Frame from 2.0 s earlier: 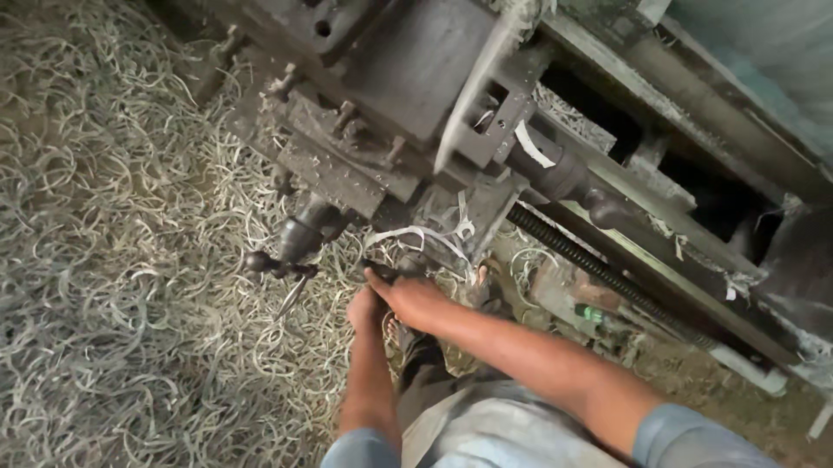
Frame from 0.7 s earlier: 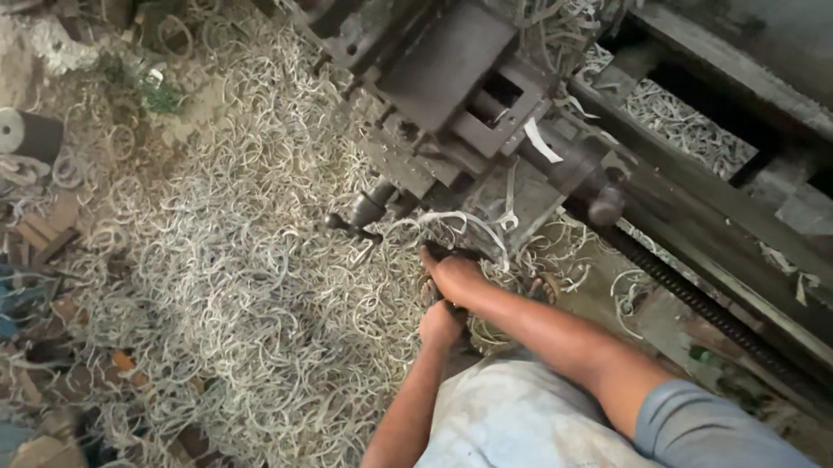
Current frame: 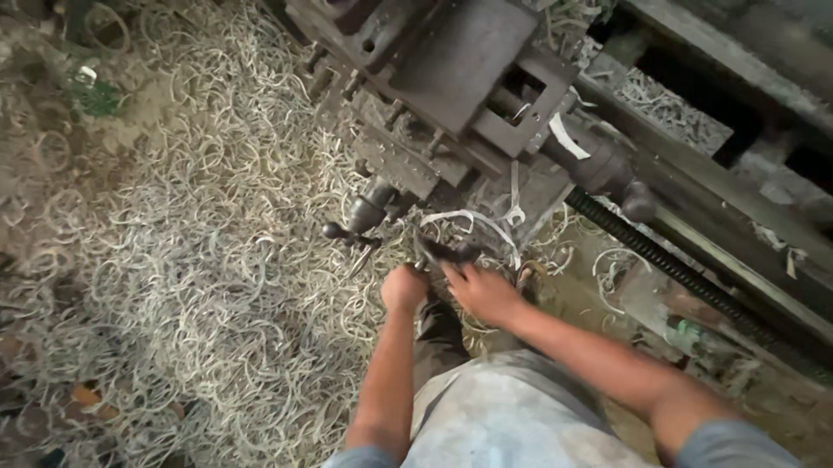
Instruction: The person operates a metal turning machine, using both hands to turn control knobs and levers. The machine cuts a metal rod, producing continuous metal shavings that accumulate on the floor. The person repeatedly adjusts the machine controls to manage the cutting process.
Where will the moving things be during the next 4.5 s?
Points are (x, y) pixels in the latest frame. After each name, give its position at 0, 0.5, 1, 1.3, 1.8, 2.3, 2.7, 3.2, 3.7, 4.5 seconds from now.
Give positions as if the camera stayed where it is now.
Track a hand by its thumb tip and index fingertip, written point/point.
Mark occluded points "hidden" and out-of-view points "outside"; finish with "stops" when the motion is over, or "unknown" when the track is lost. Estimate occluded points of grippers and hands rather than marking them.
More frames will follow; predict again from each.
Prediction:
black lathe handwheel: (445, 257) (451, 267) (437, 253) (445, 245) (447, 260) (456, 275) (465, 272) (456, 257) (439, 241) (447, 256)
metal ball crank handle: (642, 195) (642, 195) (642, 195) (642, 195) (642, 195) (618, 190) (634, 185) (645, 174) (625, 161) (633, 170)
left hand: (422, 274)/(416, 276) (419, 265)/(414, 266) (429, 268)/(420, 263) (451, 269)/(443, 262) (476, 297)/(469, 294) (459, 313)/(446, 314) (441, 296)/(435, 293) (419, 257)/(413, 259) (409, 231)/(404, 236) (433, 254)/(431, 248)
right hand: (456, 293)/(447, 264) (482, 304)/(461, 292) (447, 275)/(418, 248) (408, 240)/(413, 243) (606, 261)/(607, 257) (629, 205)/(644, 189) (646, 204)/(653, 194) (656, 169)/(659, 164) (635, 134)/(641, 135) (644, 168)/(647, 158)

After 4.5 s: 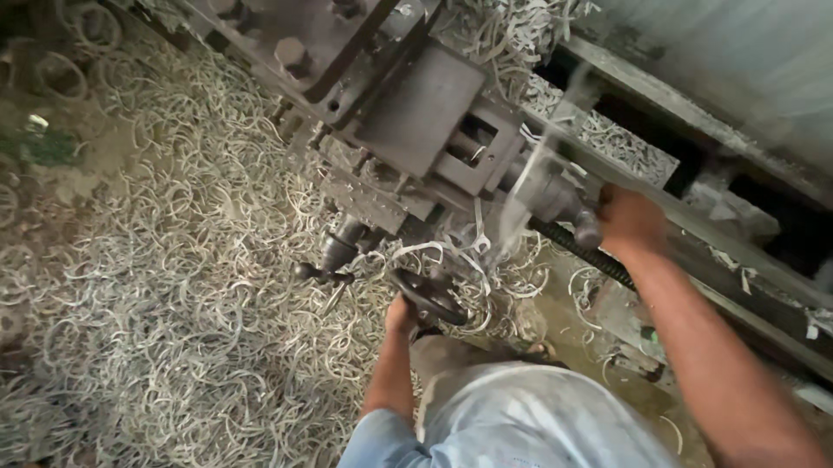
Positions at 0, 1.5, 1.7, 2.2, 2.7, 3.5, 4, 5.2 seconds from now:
metal ball crank handle: (590, 218) (575, 204) (576, 201) (573, 195) (573, 192) (581, 198) (592, 199) (594, 207)
left hand: (415, 294)/(412, 287) (461, 335)/(449, 336) (461, 332)/(444, 339) (425, 318)/(416, 321) (399, 293)/(392, 295) (391, 279)/(379, 282) (395, 278)/(383, 277) (439, 292)/(430, 281)
right hand: (599, 215)/(601, 205) (586, 214)/(598, 202) (586, 214)/(599, 204) (582, 208)/(598, 199) (580, 203)/(595, 194) (594, 200)/(599, 191) (604, 192)/(604, 187) (608, 185)/(608, 180)

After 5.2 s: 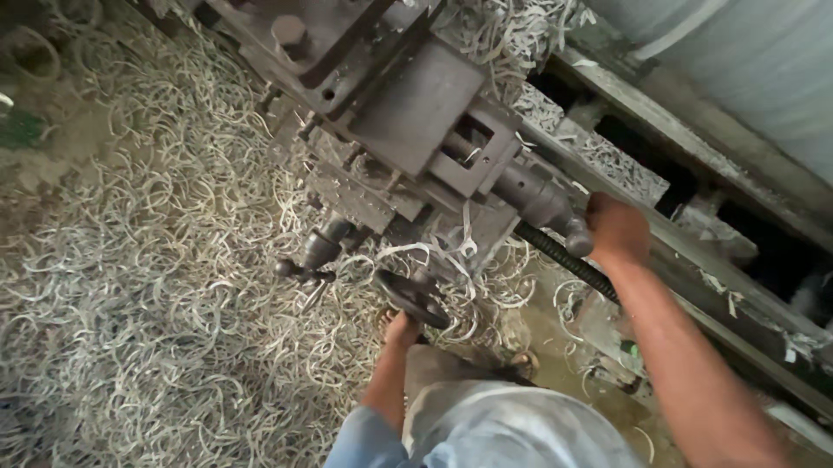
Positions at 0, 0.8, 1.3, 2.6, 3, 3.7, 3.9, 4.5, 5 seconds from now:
black lathe handwheel: (411, 298) (407, 304) (411, 311) (420, 306) (418, 301) (402, 282) (400, 282) (394, 281) (409, 290)
metal ball crank handle: (581, 230) (568, 228) (568, 234) (572, 223) (569, 215) (567, 207) (552, 201) (540, 199) (580, 221)
left hand: (425, 308)/(417, 297) (437, 331)/(430, 322) (447, 355)/(433, 342) (403, 326)/(394, 327) (384, 302)/(377, 305) (369, 268)/(359, 275) (372, 267)/(361, 271) (372, 275)/(358, 272) (381, 287)/(373, 285)
right hand: (595, 209)/(594, 204) (572, 231)/(582, 220) (568, 239)/(585, 232) (571, 226)/(584, 216) (570, 220)/(586, 209) (569, 207)/(581, 206) (549, 194)/(572, 190) (540, 186)/(562, 182) (588, 200)/(587, 200)

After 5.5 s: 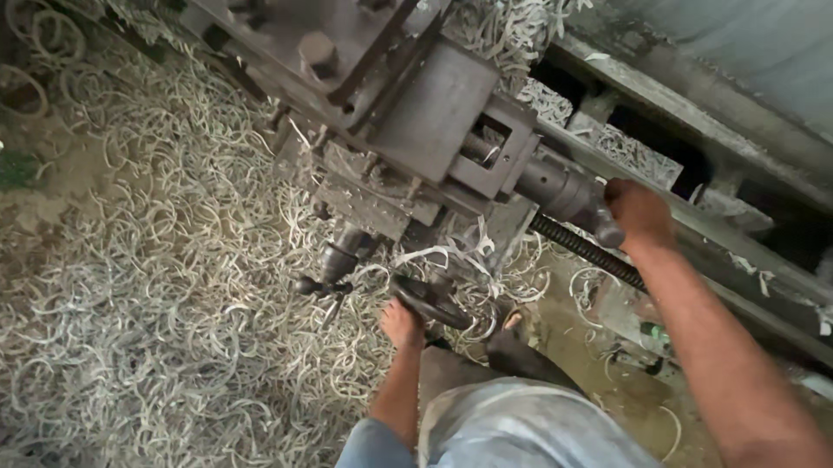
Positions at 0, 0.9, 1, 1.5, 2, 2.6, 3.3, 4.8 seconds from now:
black lathe handwheel: (431, 300) (430, 318) (435, 324) (442, 323) (437, 308) (452, 299) (430, 298) (426, 317)
metal ball crank handle: (608, 221) (599, 238) (612, 247) (623, 241) stops
left hand: (407, 304)/(398, 299) (469, 349)/(457, 345) (472, 361)/(460, 353) (475, 363)/(462, 369) (439, 344)/(434, 353) (427, 312)/(417, 317) (418, 310)/(409, 311) (474, 359)/(474, 348)
right hand: (605, 200)/(609, 197) (596, 234)/(610, 218) (610, 247)/(625, 241) (481, 359)/(458, 341) (444, 328)/(418, 303) (490, 334)/(463, 308) (462, 328)/(431, 302) (462, 351)/(434, 325)

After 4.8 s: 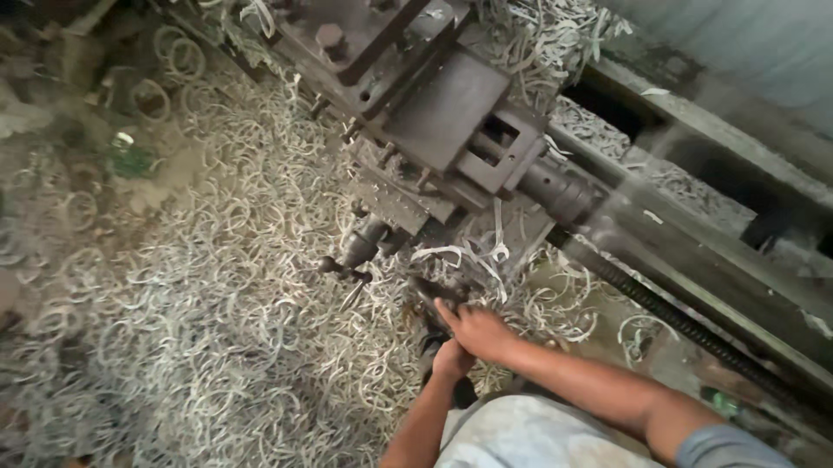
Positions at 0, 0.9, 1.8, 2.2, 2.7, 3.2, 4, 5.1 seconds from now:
black lathe handwheel: (436, 296) (439, 295) (456, 293) (445, 294) (437, 288) (435, 289) (434, 293) (433, 280)
left hand: (477, 348)/(478, 339) (445, 332)/(436, 337) (424, 290)/(416, 296) (425, 296)/(417, 299) (443, 303)/(438, 300) (458, 318)/(456, 318) (458, 343)/(453, 344) (417, 300)/(409, 306)
right hand: (464, 331)/(441, 300) (411, 288)/(419, 291) (492, 331)/(470, 307) (476, 322)/(448, 300) (432, 299)/(412, 271) (414, 293)/(416, 284) (444, 319)/(422, 287) (414, 283)/(414, 268)

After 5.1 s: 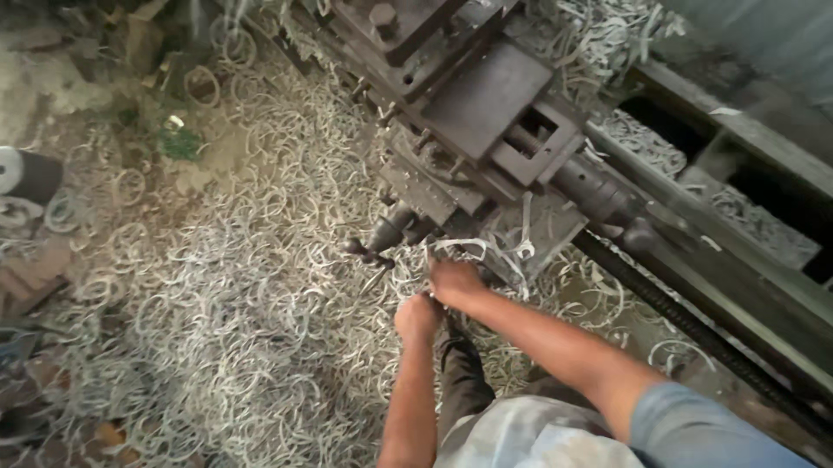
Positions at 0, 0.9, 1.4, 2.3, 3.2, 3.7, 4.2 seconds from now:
left hand: (438, 299)/(429, 305) (433, 282)/(427, 286) (442, 278)/(435, 285) (483, 297)/(473, 293) (478, 344)/(470, 339) (476, 334)/(464, 335) (466, 314)/(456, 321)
right hand: (437, 281)/(437, 266) (487, 315)/(456, 292) (454, 283)/(424, 253) (435, 256)/(442, 255) (460, 314)/(440, 284) (446, 292)/(432, 268) (445, 284)/(442, 277)

